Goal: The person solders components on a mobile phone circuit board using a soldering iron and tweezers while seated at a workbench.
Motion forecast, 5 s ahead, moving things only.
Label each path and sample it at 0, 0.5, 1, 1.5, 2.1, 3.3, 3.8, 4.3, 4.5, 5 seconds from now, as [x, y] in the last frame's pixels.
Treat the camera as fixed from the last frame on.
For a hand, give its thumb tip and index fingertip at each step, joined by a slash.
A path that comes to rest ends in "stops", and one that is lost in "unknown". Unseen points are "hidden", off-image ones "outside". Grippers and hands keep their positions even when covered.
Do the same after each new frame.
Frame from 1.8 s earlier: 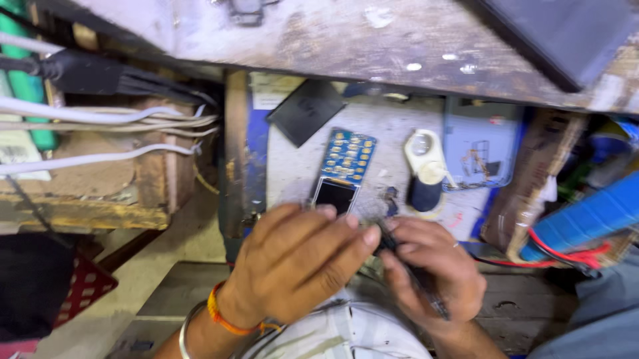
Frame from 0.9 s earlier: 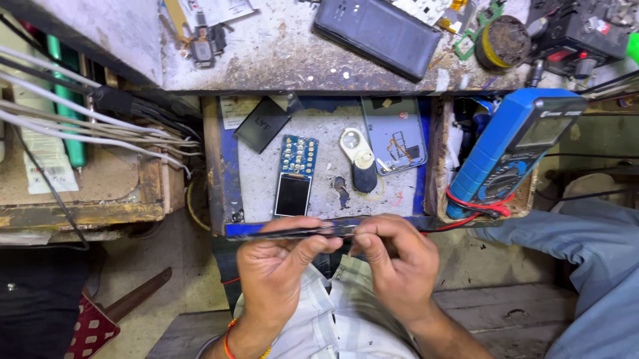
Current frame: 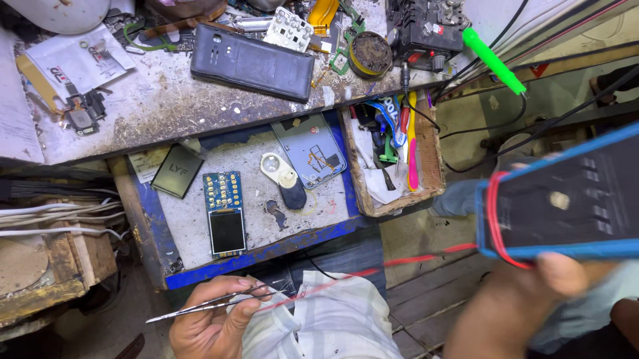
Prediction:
black metal tweezers: [210, 305] [294, 317] [278, 317] [275, 314] [265, 315] [140, 308] [161, 296] [171, 277] [175, 272] [177, 271]
blue digital multimeter with leads: [564, 199] [410, 170] [386, 172] [435, 130] [396, 139] stops
green-handled soldering iron: [487, 56] [487, 56] [487, 56] [487, 56] [487, 56] [383, 256] [520, 167] [439, 51] [426, 23] [395, 3]
left hand: [253, 302]/[243, 285] [321, 323]/[309, 308] [307, 318]/[294, 301] [304, 313]/[291, 299] [296, 313]/[282, 297] [183, 277]/[158, 272] [195, 256]/[162, 259] stops
right hand: [530, 241]/[577, 165] [408, 216]/[404, 157] [389, 208]/[367, 173] [388, 168]/[480, 118] [442, 126]/[485, 89] [408, 247]/[411, 237] [531, 199]/[519, 178] [423, 48]/[438, 35] [408, 20]/[419, 11] [387, 20]/outside

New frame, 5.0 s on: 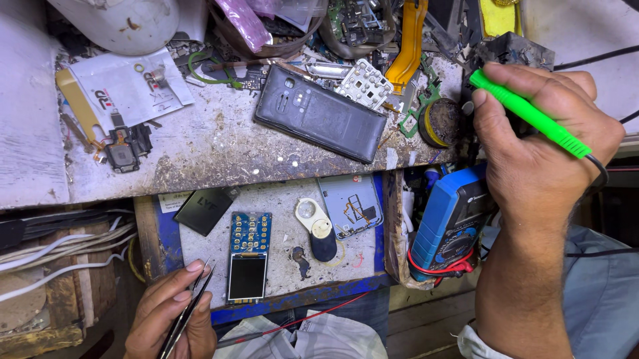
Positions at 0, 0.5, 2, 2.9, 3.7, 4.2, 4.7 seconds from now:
black metal tweezers: [187, 312] [186, 316] [186, 322] [237, 299] [242, 298] stops
green-handled soldering iron: [519, 106] [506, 103] hidden [317, 277] [316, 275] [317, 278] [300, 278]
left hand: [207, 290]/[174, 295] [209, 290]/[177, 294] [223, 283]/[194, 283] [247, 279]/[250, 263] [250, 274]/[252, 258] [247, 273]/[250, 258] [246, 273]/[245, 258]
right hand: [488, 104]/[494, 81] [485, 109]/[486, 80] [443, 246]/[460, 227] [334, 278]/[352, 264] [333, 281]/[350, 265] [339, 283]/[357, 268] [321, 284]/[336, 267]

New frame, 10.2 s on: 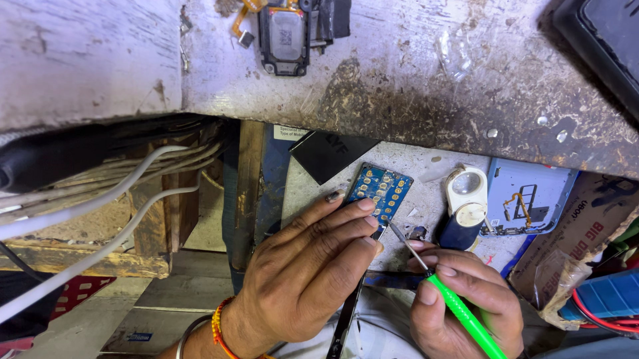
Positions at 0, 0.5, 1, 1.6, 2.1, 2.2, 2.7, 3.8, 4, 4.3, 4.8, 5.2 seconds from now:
black metal tweezers: [353, 297] [353, 297] [350, 296] [352, 296] [352, 295] [353, 295] [353, 295] [353, 296] [353, 295] [353, 296] [331, 299] [315, 299]
left hand: [364, 262]/[368, 244] [364, 260]/[368, 243] [367, 259]/[369, 242] [363, 260]/[368, 243] [365, 259]/[368, 243] [365, 259]/[369, 243] [365, 259]/[369, 243] [365, 259]/[370, 243] [365, 259]/[370, 242] [367, 259]/[369, 243] [363, 254]/[357, 246] [361, 256]/[346, 246]

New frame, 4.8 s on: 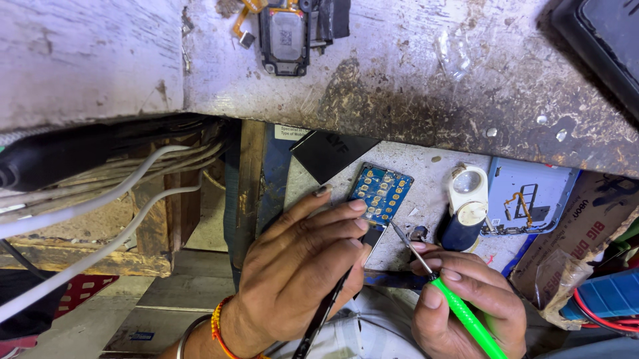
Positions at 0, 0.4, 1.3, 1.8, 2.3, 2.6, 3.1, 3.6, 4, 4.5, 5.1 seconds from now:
black metal tweezers: [330, 297] [314, 296] [334, 279] [341, 282] [337, 285] [333, 279] stops
green-handled soldering iron: [453, 299] [451, 300] [477, 311] [463, 303] [458, 302] [451, 303] stops
left hand: [363, 252]/[357, 244] [360, 255]/[345, 244] [375, 261]/[367, 250] [366, 254]/[368, 245] [360, 256]/[365, 244] [357, 249]/[362, 241] [356, 246]/[360, 240] [354, 246]/[360, 241] [353, 244]/[360, 242] [355, 248]/[360, 242] [361, 250]/[360, 239]
right hand: [430, 286]/[463, 276] [426, 288]/[461, 275] [444, 285]/[479, 277] [437, 287]/[476, 279] [429, 285]/[465, 277] [421, 279]/[450, 272] [420, 272]/[446, 266] stops

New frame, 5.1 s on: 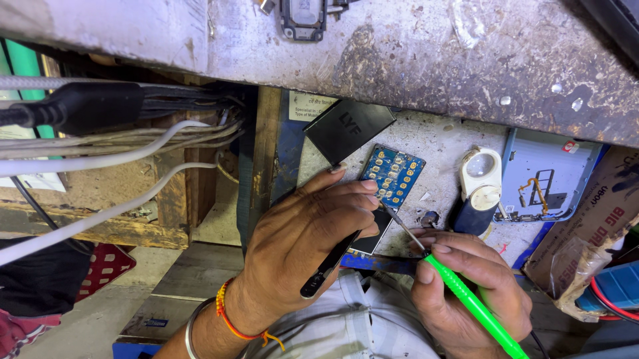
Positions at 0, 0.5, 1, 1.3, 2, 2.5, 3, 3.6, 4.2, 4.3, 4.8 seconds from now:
black metal tweezers: [338, 251] [338, 252] [339, 256] [347, 257] [353, 258] stops
green-handled soldering iron: [455, 283] [459, 285] [459, 285] [459, 285] [458, 284] [466, 286] stops
left hand: [366, 228]/[366, 215] [368, 227]/[368, 215] [379, 232]/[370, 215] [376, 237]/[373, 218] [375, 244]/[376, 218] [368, 240]/[375, 218] [369, 240]/[376, 220] [368, 236]/[376, 219] [374, 241]/[377, 219] stops
right hand: [424, 255]/[450, 247] [429, 258]/[455, 251] [429, 258]/[456, 251] [428, 258]/[453, 250] [426, 257]/[453, 249] [439, 268]/[469, 259] [446, 267]/[478, 260] [439, 263]/[471, 255] stops

